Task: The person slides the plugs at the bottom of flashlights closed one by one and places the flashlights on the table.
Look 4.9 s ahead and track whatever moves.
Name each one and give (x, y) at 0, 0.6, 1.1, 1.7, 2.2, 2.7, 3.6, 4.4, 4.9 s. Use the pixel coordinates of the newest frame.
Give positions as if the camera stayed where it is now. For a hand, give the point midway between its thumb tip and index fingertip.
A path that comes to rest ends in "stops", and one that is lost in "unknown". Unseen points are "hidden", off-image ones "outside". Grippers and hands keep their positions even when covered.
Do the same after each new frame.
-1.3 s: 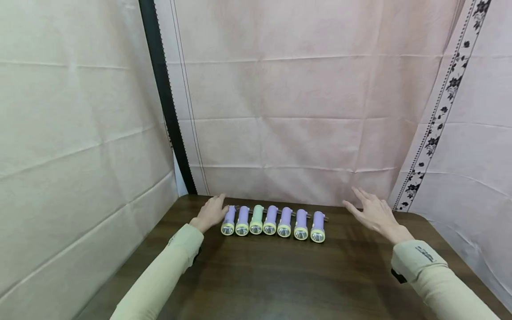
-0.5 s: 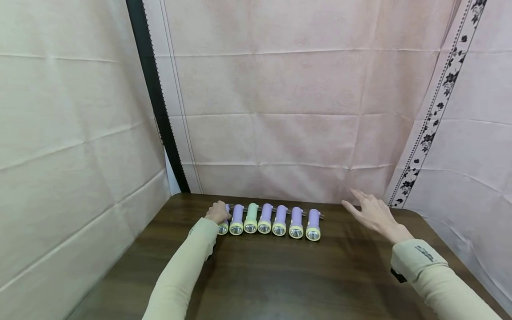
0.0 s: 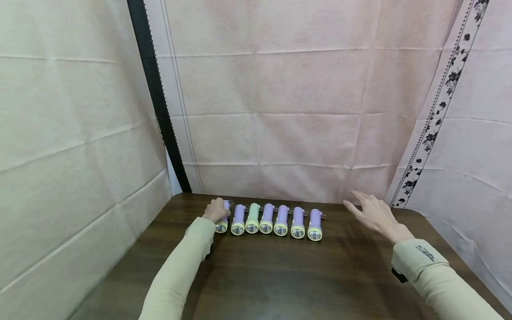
purple flashlight: (223, 217) (228, 207) (237, 203) (250, 204) (259, 206) (269, 213) (278, 213) stops
left hand: (223, 211) (228, 202) (238, 198) (252, 197) (261, 199) (270, 205) (282, 206) stops
right hand: (346, 196) (344, 193) (340, 192) (333, 189) (325, 188) (321, 194) (300, 204) (297, 204) (296, 204)

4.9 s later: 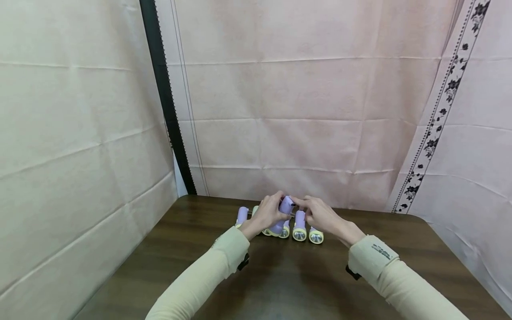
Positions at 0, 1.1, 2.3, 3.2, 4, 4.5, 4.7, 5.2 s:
purple flashlight: (282, 216) (241, 244) (243, 238) stops
purple flashlight: (242, 218) (242, 218) (242, 218) (247, 208) (252, 193) (269, 191) (274, 194) (280, 197)
left hand: (287, 209) (242, 228) (247, 227) (245, 210) (253, 195) (273, 193) (278, 195) (287, 199)
right hand: (298, 205) (306, 208) (311, 213) (314, 216) (319, 207) (317, 202) (314, 201) (305, 201)

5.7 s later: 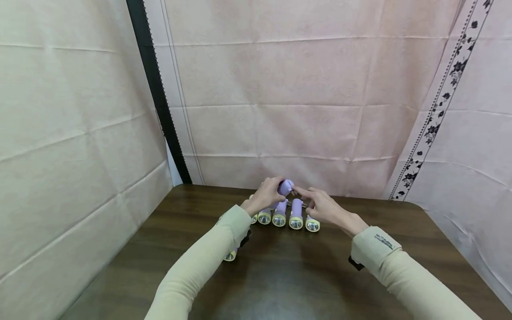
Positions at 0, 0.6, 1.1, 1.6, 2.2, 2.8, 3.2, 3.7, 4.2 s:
purple flashlight: (279, 195) (279, 195) (282, 198) (271, 208) (250, 233) (248, 242) stops
left hand: (284, 191) (285, 193) (287, 194) (278, 196) (262, 215) (258, 229) (259, 225) (254, 201) (253, 201)
right hand: (300, 197) (301, 197) (300, 195) (299, 192) (299, 193) (301, 195) (302, 196) (306, 199) (311, 197)

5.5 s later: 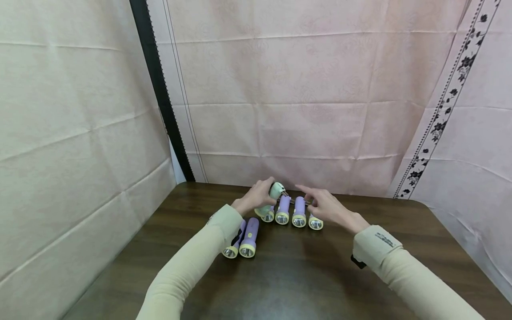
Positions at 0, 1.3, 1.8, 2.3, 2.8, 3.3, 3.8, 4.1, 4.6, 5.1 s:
green flashlight: (269, 199) (277, 198) (279, 201) (279, 206) (271, 231) (267, 240) stops
purple flashlight: (269, 212) (269, 212) (269, 212) (269, 212) (269, 212) (269, 212) (269, 212) (269, 212) (273, 206) (273, 197)
left hand: (274, 194) (284, 194) (286, 196) (285, 198) (283, 211) (276, 226) (277, 227) (275, 203) (273, 199) (272, 192)
right hand: (301, 195) (297, 194) (297, 194) (299, 190) (305, 187) (305, 188) (308, 190) (309, 189) (314, 191) (321, 192)

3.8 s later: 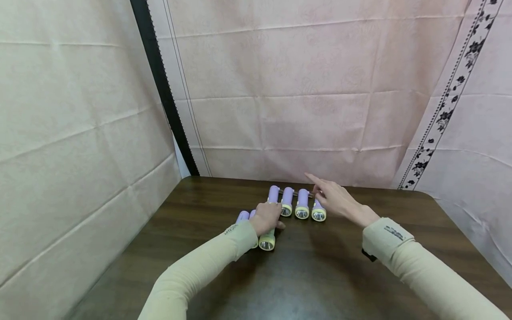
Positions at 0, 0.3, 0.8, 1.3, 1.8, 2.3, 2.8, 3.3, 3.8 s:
purple flashlight: (273, 197) (273, 197) (274, 199) (273, 190) (261, 184) (267, 184) (278, 184) (287, 186) (289, 186)
left hand: (279, 220) (277, 196) (275, 192) (274, 185) (265, 179) (271, 178) (283, 180) (292, 182) (295, 181)
right hand: (309, 183) (311, 182) (316, 184) (322, 185) (327, 182) (324, 182) (316, 183) (310, 184) (311, 184)

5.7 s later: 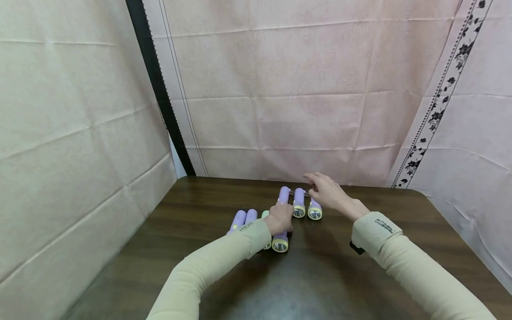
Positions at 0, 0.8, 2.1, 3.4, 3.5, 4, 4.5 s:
purple flashlight: (283, 198) (284, 201) (271, 186) (285, 190) stops
left hand: (288, 223) (286, 193) (272, 183) (288, 186) stops
right hand: (306, 182) (315, 178) (331, 174) (307, 190) (306, 191) (303, 192) (302, 191)

